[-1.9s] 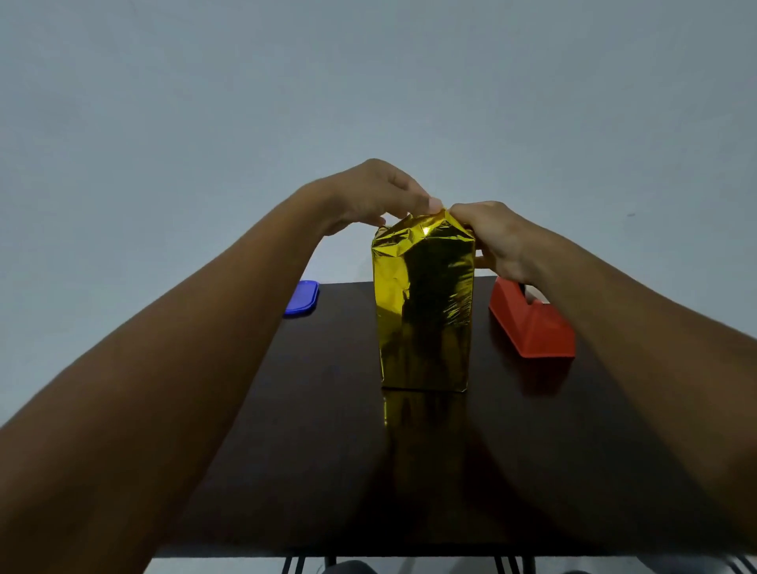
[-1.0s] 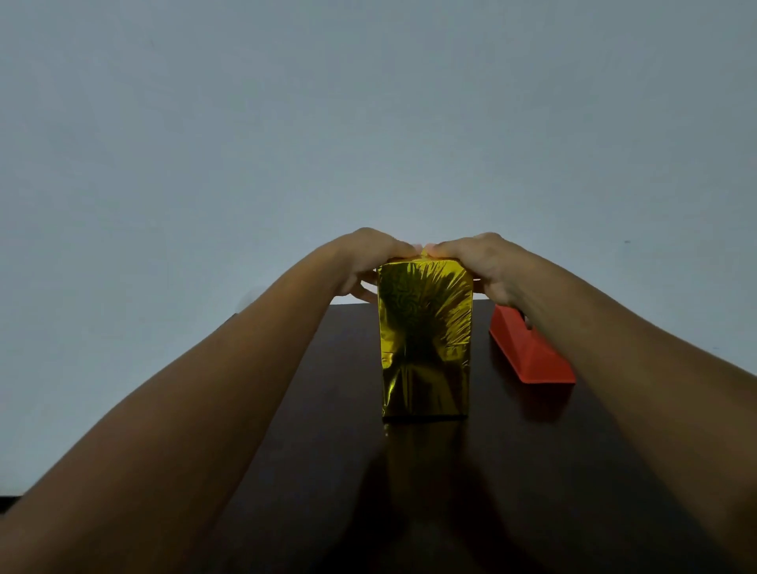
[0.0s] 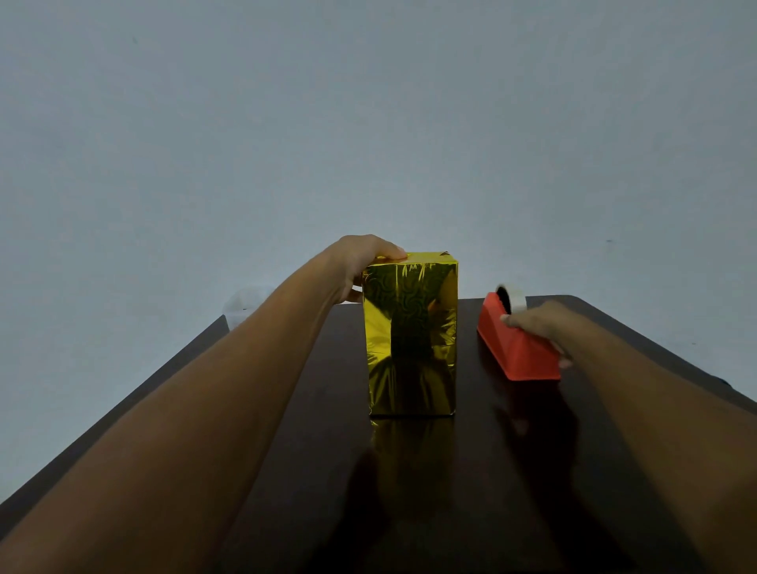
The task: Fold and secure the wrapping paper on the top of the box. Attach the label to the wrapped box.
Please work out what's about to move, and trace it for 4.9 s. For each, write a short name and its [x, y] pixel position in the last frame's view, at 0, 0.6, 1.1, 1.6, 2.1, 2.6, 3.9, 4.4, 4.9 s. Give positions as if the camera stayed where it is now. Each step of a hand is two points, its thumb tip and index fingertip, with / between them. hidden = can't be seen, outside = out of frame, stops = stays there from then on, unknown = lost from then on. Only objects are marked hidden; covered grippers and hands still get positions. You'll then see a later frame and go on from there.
gold foil wrapped box: [410, 335] [410, 334] [410, 333] [411, 336] [411, 337] [413, 340] [411, 332] [411, 368] [401, 350]
left hand: [404, 253]/[397, 261] [403, 253]/[397, 260] [401, 252]/[396, 259] [392, 237]/[401, 252] [393, 258]/[401, 255] [392, 257]/[402, 258] [371, 217]/[399, 243] [348, 257]/[360, 292] [358, 307]/[367, 299]
right hand: [501, 320]/[530, 325] [524, 317]/[533, 330] [509, 271]/[508, 281] [405, 254]/[423, 233] [409, 239]/[396, 194] [403, 251]/[400, 197] [440, 235]/[439, 267] [435, 269]/[437, 297] [419, 309]/[443, 317]

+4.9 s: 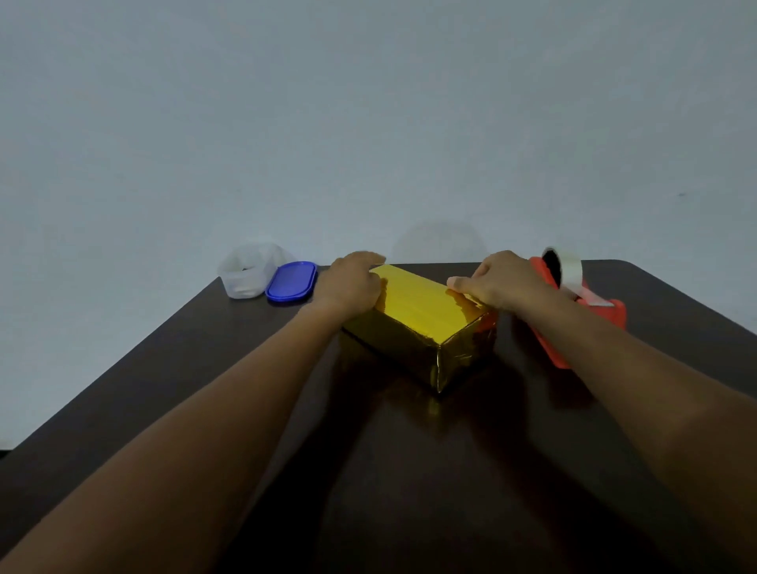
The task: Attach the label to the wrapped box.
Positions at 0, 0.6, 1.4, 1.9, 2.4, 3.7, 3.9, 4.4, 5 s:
gold foil wrapped box: [422, 324] [421, 349] [413, 345] stops
clear plastic container: [251, 271] [251, 271] [251, 271] [251, 271] [251, 271] [235, 322] [238, 321] [227, 325] [223, 332]
left hand: [371, 272]/[382, 263] [391, 293]/[369, 330] [391, 251]/[400, 284] [373, 239]/[365, 271] [278, 271]/[260, 259] [250, 275]/[250, 288] [256, 273]/[255, 284] [263, 270]/[265, 275] [241, 298]/[242, 310]
right hand: [445, 278]/[473, 286] [460, 265]/[496, 286] [452, 265]/[436, 288] [446, 246]/[437, 276] [374, 250]/[387, 241] [266, 323]/[275, 288] [271, 317]/[275, 279] [275, 320]/[276, 267] [286, 285]/[290, 281]

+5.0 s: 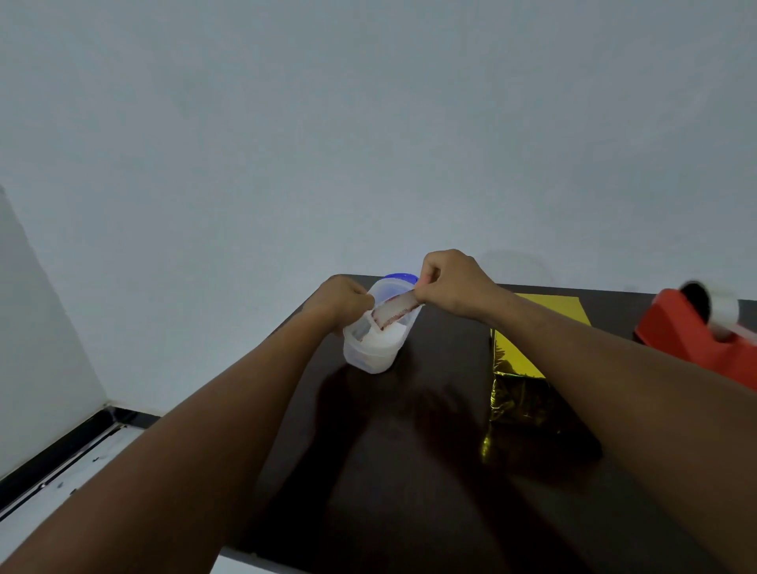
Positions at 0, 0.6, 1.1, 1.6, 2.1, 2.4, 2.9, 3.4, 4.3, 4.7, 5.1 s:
white label with red border: [396, 309] [466, 258] [522, 239] [513, 245] [495, 246] [480, 246] [436, 252] [432, 280] [459, 265] [460, 260] [441, 263]
narrow white backing strip: hidden [459, 278] hidden hidden hidden [503, 265] [510, 270] [402, 358] stops
left hand: [365, 302]/[364, 313] [447, 247]/[459, 244] [511, 237]/[523, 241] [500, 245]/[508, 251] [482, 249]/[490, 254] [455, 247]/[466, 249] [412, 254]/[416, 259] [407, 279]/[411, 284] [454, 266]/[456, 274] [448, 264]/[460, 270] [429, 266]/[441, 268]
right hand: [416, 294]/[420, 291] [478, 252]/[482, 244] [511, 266]/[521, 239] [520, 247]/[516, 248] [510, 249]/[508, 250] [536, 234]/[528, 235] [545, 247]/[535, 247] [466, 298]/[456, 295] [472, 256]/[470, 271] [488, 254]/[479, 266] [495, 259]/[486, 270]

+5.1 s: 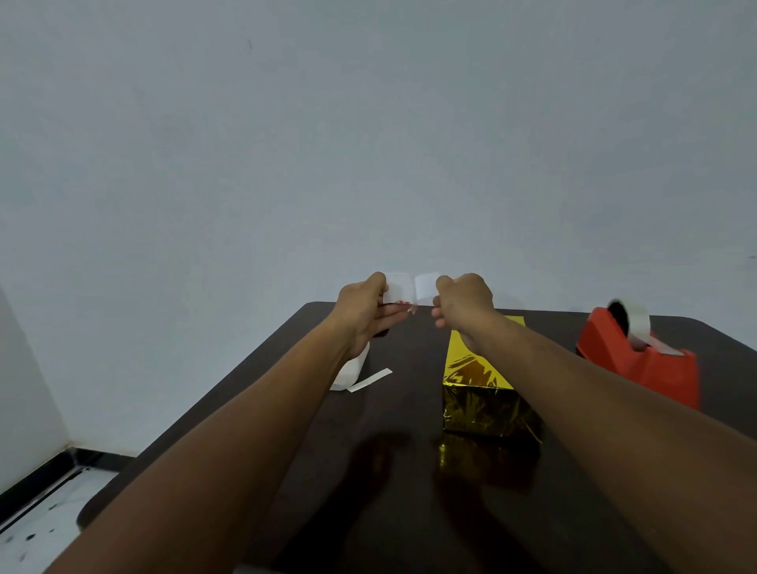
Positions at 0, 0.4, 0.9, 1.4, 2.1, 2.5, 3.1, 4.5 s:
white label with red border: [399, 289] [392, 293] [357, 292] [412, 296] [498, 303] [494, 311] [493, 327] [492, 327]
wide white backing paper: [428, 286] [427, 292] [422, 356] stops
left hand: [387, 291]/[398, 293] [377, 294]/[390, 291] [343, 293]/[349, 294] [388, 290]/[396, 294] [488, 275]/[475, 299] [472, 295]/[466, 306] [481, 311]/[469, 323] [464, 323]/[467, 316]
right hand: [445, 284]/[439, 294] [450, 287]/[446, 297] [432, 310]/[428, 311] [412, 290]/[419, 303] [502, 303]/[500, 310] [509, 295]/[514, 310] [505, 318]/[522, 334] [512, 320]/[519, 326]

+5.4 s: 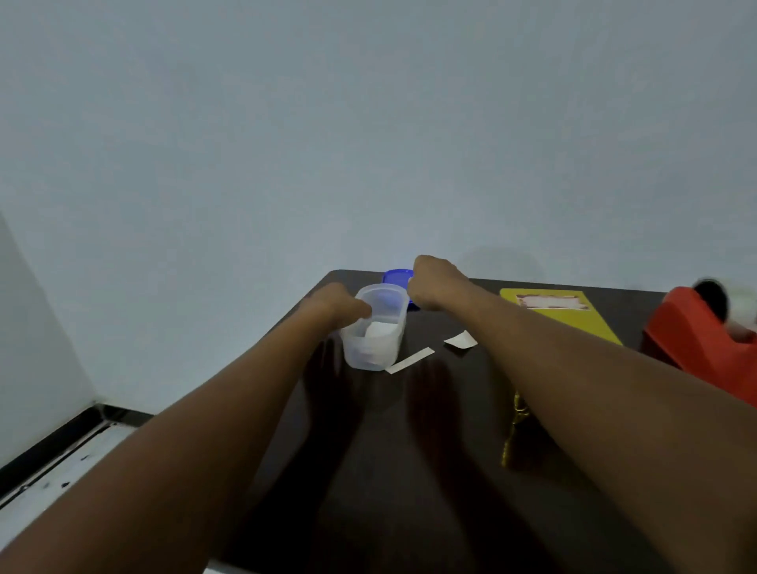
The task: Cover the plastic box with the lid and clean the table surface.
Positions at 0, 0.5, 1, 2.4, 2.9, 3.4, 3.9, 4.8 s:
clear plastic container: [375, 328] [329, 299] [339, 295] [548, 266] [557, 241] [484, 227] [355, 298] [350, 282]
blue plastic lid: [400, 284] [402, 285] [410, 290] [513, 231] [516, 217] [468, 194] [358, 272] [353, 264]
left hand: [370, 314]/[347, 309] [308, 281]/[318, 284] [319, 276]/[320, 272] [476, 157]/[463, 196] [467, 137]/[459, 182] [434, 148]/[431, 182] [347, 277]/[341, 269] [330, 265]/[329, 273]
right hand: [423, 286]/[420, 284] [370, 305]/[398, 296] [416, 279]/[416, 273] [548, 186]/[543, 215] [583, 147]/[562, 210] [533, 184]/[512, 202] [371, 285]/[369, 295] [358, 260]/[369, 273]

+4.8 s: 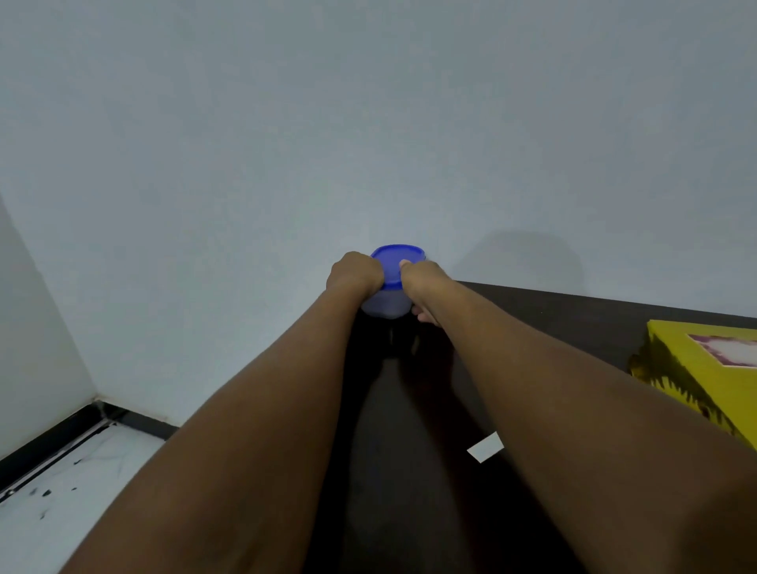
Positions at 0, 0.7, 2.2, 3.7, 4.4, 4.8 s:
gold foil wrapped box: [712, 381] [712, 381] [712, 381] [712, 381] [756, 453] [734, 399]
left hand: [364, 265]/[361, 275] [362, 219]/[372, 277] outside unknown
right hand: [404, 260]/[416, 278] [421, 241]/[426, 273] outside unknown

